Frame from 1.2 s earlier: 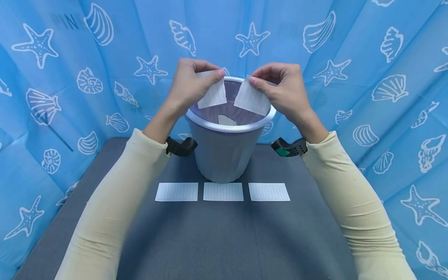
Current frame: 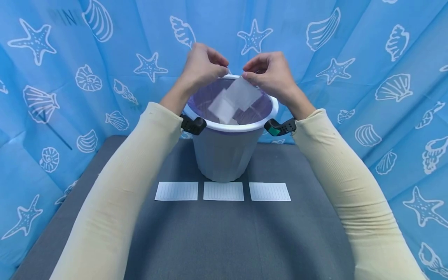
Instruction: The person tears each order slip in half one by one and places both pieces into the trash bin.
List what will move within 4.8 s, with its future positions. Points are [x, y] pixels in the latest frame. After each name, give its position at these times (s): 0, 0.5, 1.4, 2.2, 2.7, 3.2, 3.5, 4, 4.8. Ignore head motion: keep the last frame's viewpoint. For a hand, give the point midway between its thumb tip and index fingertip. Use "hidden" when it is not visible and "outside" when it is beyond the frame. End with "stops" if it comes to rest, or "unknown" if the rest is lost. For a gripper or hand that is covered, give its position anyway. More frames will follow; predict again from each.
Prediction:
left hand: [231, 68] [230, 72] [229, 114] [221, 162] [206, 175] [184, 177] [175, 178] [174, 181] [176, 186]
right hand: [247, 73] [246, 83] [248, 126] [232, 172] [220, 185] [212, 192] [204, 194] [190, 191] [188, 189]

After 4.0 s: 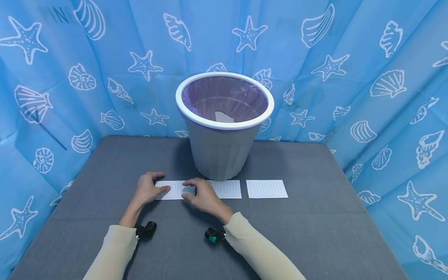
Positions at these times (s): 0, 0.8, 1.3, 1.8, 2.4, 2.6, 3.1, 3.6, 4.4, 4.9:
white lined order slip: [174, 190] [174, 190] [172, 191] [171, 190] [172, 189] [174, 188] [181, 182] [191, 174] [218, 166] [230, 162]
left hand: [171, 181] [173, 185] [174, 186] [174, 183] [175, 181] [175, 179] [181, 173] [191, 168] [218, 159] [228, 153]
right hand: [187, 190] [185, 188] [183, 186] [183, 187] [182, 183] [182, 181] [189, 175] [200, 168] [228, 159] [236, 154]

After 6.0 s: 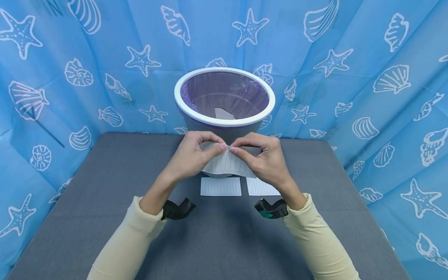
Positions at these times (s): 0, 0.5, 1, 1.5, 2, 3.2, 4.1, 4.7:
white lined order slip: [228, 162] [226, 161] [222, 155] [214, 149] [203, 138] [213, 88] [217, 74] [212, 89]
torn half of white order slip: hidden hidden hidden hidden [248, 157] [247, 100] [244, 78] [234, 101]
left hand: [230, 147] [229, 144] [228, 140] [222, 131] [213, 120] [228, 69] [227, 53] [223, 56]
right hand: [236, 149] [236, 147] [238, 145] [244, 146] [251, 142] [242, 82] [237, 61] [238, 62]

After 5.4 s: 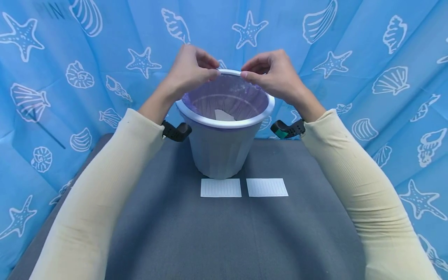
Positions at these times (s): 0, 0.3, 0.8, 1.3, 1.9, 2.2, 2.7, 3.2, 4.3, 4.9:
left hand: [224, 70] [225, 80] [232, 101] [243, 125] [254, 151] [259, 160] [262, 171] [265, 180] [265, 184] [266, 184]
right hand: [246, 73] [251, 82] [261, 97] [266, 119] [272, 145] [274, 153] [272, 166] [272, 173] [273, 182] [275, 183]

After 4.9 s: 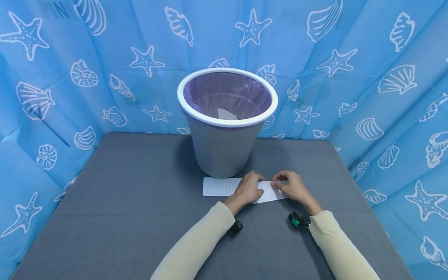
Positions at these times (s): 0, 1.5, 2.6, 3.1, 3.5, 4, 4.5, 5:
white lined order slip: [269, 191] [256, 181] [234, 168] [228, 163] stops
left hand: [268, 184] [256, 171] [235, 157] [231, 153] [230, 151] stops
right hand: [277, 183] [265, 173] [245, 158] [238, 153] stops

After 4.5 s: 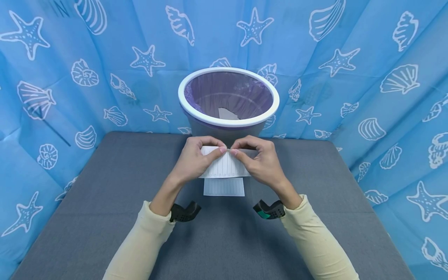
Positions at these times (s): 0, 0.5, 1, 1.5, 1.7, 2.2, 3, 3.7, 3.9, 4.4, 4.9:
white lined order slip: [227, 163] [226, 163] [223, 162] [218, 161] [216, 161] [214, 160] [208, 162] [210, 139] [213, 127] [218, 99] [218, 83]
torn half of white order slip: hidden hidden hidden hidden hidden hidden [245, 163] [252, 137] [251, 126] [251, 103] [253, 88]
left hand: [230, 150] [229, 148] [227, 148] [225, 146] [224, 146] [223, 146] [219, 146] [224, 122] [227, 110] [233, 81] [233, 65]
right hand: [236, 151] [237, 151] [236, 150] [238, 149] [239, 150] [241, 149] [245, 149] [250, 122] [250, 111] [248, 86] [247, 71]

